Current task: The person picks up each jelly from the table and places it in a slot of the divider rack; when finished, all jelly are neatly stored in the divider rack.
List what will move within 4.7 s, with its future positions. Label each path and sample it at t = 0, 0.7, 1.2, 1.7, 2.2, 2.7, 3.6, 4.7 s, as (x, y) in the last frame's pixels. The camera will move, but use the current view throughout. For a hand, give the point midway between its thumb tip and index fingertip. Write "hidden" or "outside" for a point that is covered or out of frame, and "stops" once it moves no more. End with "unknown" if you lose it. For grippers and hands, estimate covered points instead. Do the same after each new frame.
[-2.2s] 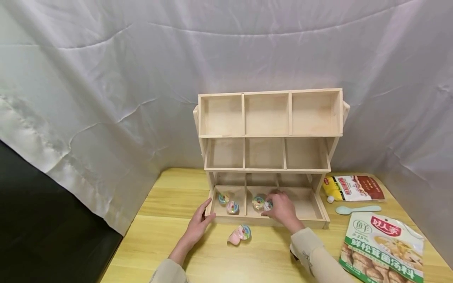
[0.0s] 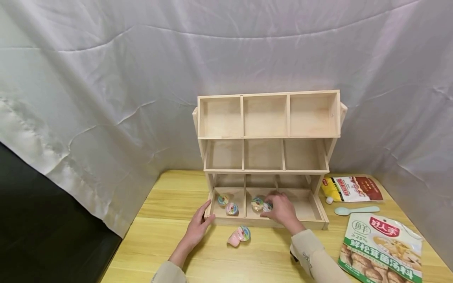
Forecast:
pink jelly cup with colorful lid: (243, 233) (243, 233) (243, 233) (243, 233) (244, 234) (245, 233) (245, 233) (253, 221)
right hand: (264, 210) (263, 209) (264, 206) (248, 216) (239, 236) (240, 236) (241, 234) (251, 224)

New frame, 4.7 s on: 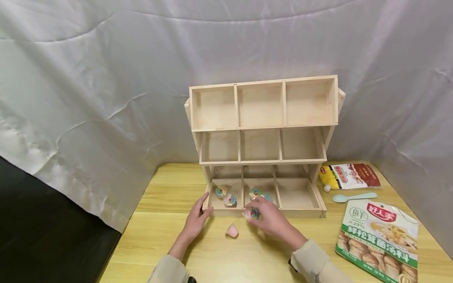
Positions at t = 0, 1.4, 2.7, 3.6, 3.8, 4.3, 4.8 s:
pink jelly cup with colorful lid: (251, 213) (260, 202) (293, 192) stops
right hand: (248, 215) (255, 202) (289, 190) (282, 186) (258, 196) (223, 236) (231, 233)

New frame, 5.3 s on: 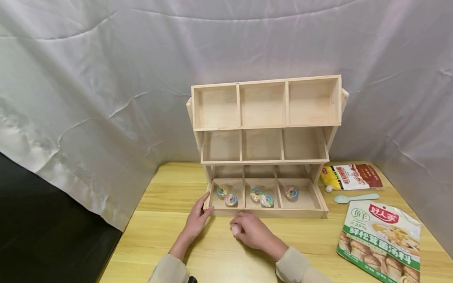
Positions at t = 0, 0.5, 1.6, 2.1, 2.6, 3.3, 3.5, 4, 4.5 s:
pink jelly cup with colorful lid: (236, 229) (236, 225) (242, 219) (265, 193) (281, 192) (290, 191) (291, 193) (293, 196) (293, 198)
right hand: (234, 229) (235, 226) (240, 218) (262, 194) (277, 189) (287, 189) (289, 191) (291, 194) (291, 196)

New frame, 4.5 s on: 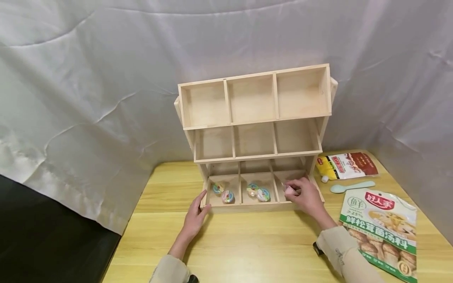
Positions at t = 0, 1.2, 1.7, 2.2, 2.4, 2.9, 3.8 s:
pink jelly cup with colorful lid: (290, 192) (299, 188) (296, 188) (295, 188) (295, 188) (296, 188) (298, 192)
right hand: (287, 190) (295, 187) (292, 191) (291, 190) (291, 190) (292, 188) (304, 188)

